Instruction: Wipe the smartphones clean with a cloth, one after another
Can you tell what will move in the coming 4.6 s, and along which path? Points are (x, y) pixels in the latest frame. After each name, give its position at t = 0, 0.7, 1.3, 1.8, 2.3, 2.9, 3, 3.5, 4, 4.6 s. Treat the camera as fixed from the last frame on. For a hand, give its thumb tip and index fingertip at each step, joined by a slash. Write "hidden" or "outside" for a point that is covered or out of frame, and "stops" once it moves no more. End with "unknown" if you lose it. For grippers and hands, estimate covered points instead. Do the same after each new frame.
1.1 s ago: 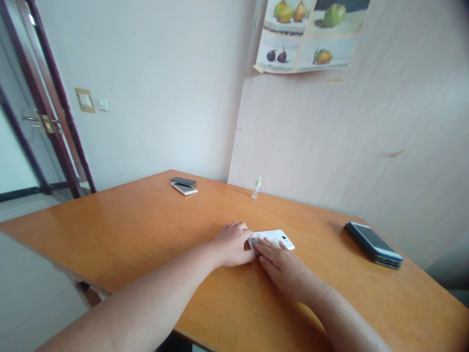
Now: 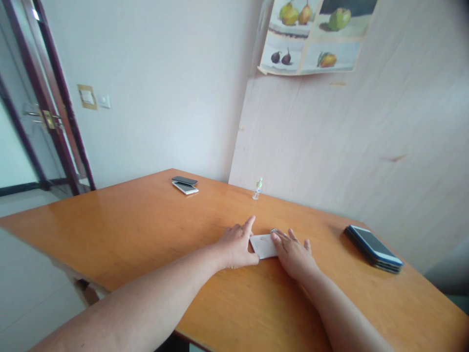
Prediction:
white smartphone: (269, 245) (264, 246) (269, 245) (275, 242) (273, 236) (277, 235) (276, 236) (277, 237) (276, 240) (279, 242)
small grey cloth: (274, 233) (270, 236) (273, 240) (303, 239) (294, 237) (298, 234) (295, 235) (297, 233) (287, 237) (300, 235)
left hand: (258, 259)/(256, 218) (260, 259)/(260, 240) (266, 262)/(259, 248) (267, 253)/(260, 244) (266, 237)/(259, 243) (263, 244)/(258, 246) (263, 244)/(258, 246) (263, 243)/(258, 246) (264, 245)/(260, 247) (266, 247)/(261, 249)
right hand: (271, 237)/(269, 234) (270, 246)/(267, 238) (275, 251)/(268, 244) (305, 235)/(302, 230) (295, 231)/(292, 230) (298, 227)/(297, 229) (295, 228)/(293, 229) (297, 225)/(294, 228) (290, 230)/(286, 234) (301, 228)/(297, 233)

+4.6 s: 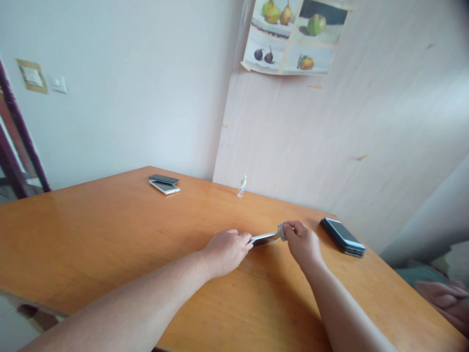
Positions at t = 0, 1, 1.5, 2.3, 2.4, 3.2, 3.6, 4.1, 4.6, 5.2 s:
small grey cloth: (283, 231) (256, 241) (257, 239) (278, 233) (286, 232) (268, 236) (287, 232) (279, 233) (261, 237) (264, 236)
right hand: (283, 224)/(280, 228) (262, 232)/(259, 235) (264, 231)/(261, 234) (282, 227)/(280, 231) (289, 225)/(287, 231) (273, 229)/(270, 234) (289, 224)/(288, 232) (282, 226)/(280, 233) (268, 230)/(265, 236) (269, 229)/(267, 236)

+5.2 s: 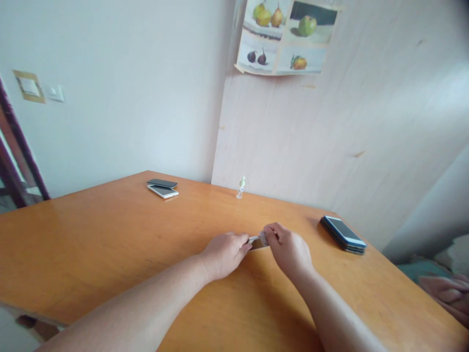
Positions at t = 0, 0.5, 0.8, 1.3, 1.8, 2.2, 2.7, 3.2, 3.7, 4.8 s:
small grey cloth: (263, 238) (253, 243) (284, 231) (283, 231) (280, 233) (262, 236) (284, 229) (280, 235) (270, 236) (261, 234)
left hand: (250, 245)/(246, 251) (249, 245)/(247, 252) (251, 244)/(244, 252) (251, 244)/(244, 251) (251, 244)/(245, 252) (251, 244)/(245, 252) (250, 243)/(244, 251) (248, 239)/(240, 249) (241, 238)/(243, 228) (248, 259)/(244, 235)
right hand: (269, 230)/(267, 237) (260, 234)/(258, 240) (286, 225)/(285, 234) (286, 224)/(284, 233) (281, 226)/(280, 235) (266, 230)/(264, 238) (288, 221)/(282, 233) (283, 233)/(282, 243) (281, 234)/(281, 241) (269, 235)/(268, 238)

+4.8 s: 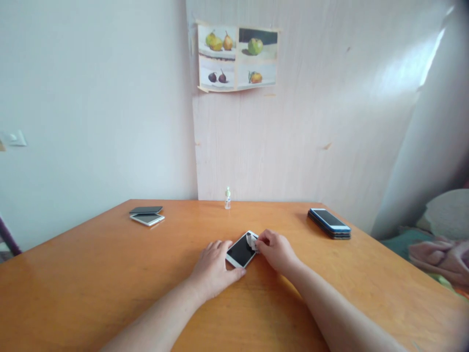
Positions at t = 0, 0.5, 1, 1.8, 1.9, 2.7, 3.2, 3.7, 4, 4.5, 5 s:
white smartphone: (243, 250) (245, 245) (242, 253) (246, 251) (248, 251) (243, 257) (245, 254) (245, 253) (252, 247) stops
small grey cloth: (252, 242) (234, 251) (239, 246) (239, 257) (240, 257) (240, 247) (254, 245) (256, 239) (227, 253) (229, 250) (236, 250)
left hand: (242, 272)/(235, 247) (241, 270)/(236, 251) (242, 271)/(237, 241) (241, 274)/(237, 239) (241, 275)/(238, 242) (242, 277)/(244, 256) (242, 277)/(239, 252) (241, 274)/(234, 242) (237, 267)/(230, 237) (233, 267)/(230, 238) (240, 267)/(233, 244)
right hand: (259, 241)/(259, 245) (243, 263)/(234, 256) (245, 257)/(240, 250) (250, 253)/(239, 249) (256, 244)/(248, 241) (247, 251)/(243, 255) (260, 245)/(255, 246) (253, 252)/(249, 247) (231, 265)/(222, 256) (232, 266)/(225, 252) (233, 275)/(235, 252)

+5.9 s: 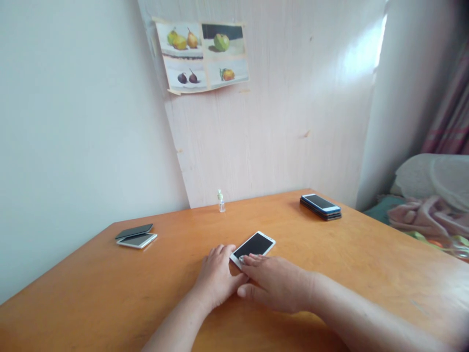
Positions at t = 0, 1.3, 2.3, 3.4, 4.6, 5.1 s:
small grey cloth: (243, 259) (251, 236) (244, 243) (264, 241) (257, 242) hidden
left hand: (246, 271)/(237, 251) (245, 273)/(235, 247) (244, 273)/(232, 243) (246, 274)/(236, 247) stops
right hand: (242, 285)/(242, 265) (249, 249)/(246, 241) (246, 259)/(240, 253) (254, 261)/(262, 257) (253, 259)/(254, 258) (258, 246)/(260, 245)

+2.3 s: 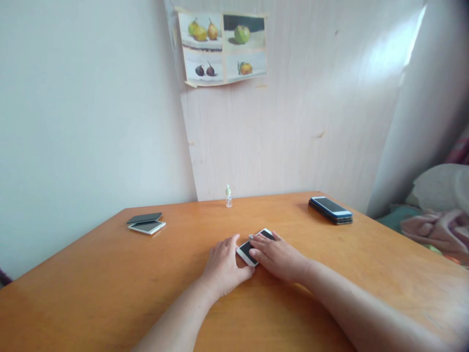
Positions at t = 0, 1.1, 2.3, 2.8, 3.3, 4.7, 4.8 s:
white smartphone: (253, 248) (256, 247) (256, 247) (256, 247) (257, 247) (252, 235) (257, 231)
small grey cloth: (251, 238) (271, 238) (264, 238) hidden hidden (285, 233) (285, 233)
left hand: (249, 267)/(239, 237) (252, 268)/(242, 241) (251, 268)/(243, 241) (250, 266)/(242, 241) (250, 267)/(245, 247) (254, 252)/(241, 237) (252, 250)/(241, 237)
right hand: (253, 253)/(247, 247) (261, 256)/(268, 253) (260, 254)/(260, 253) (265, 243)/(266, 242) (270, 240)/(270, 236) (258, 241)/(259, 247) unknown

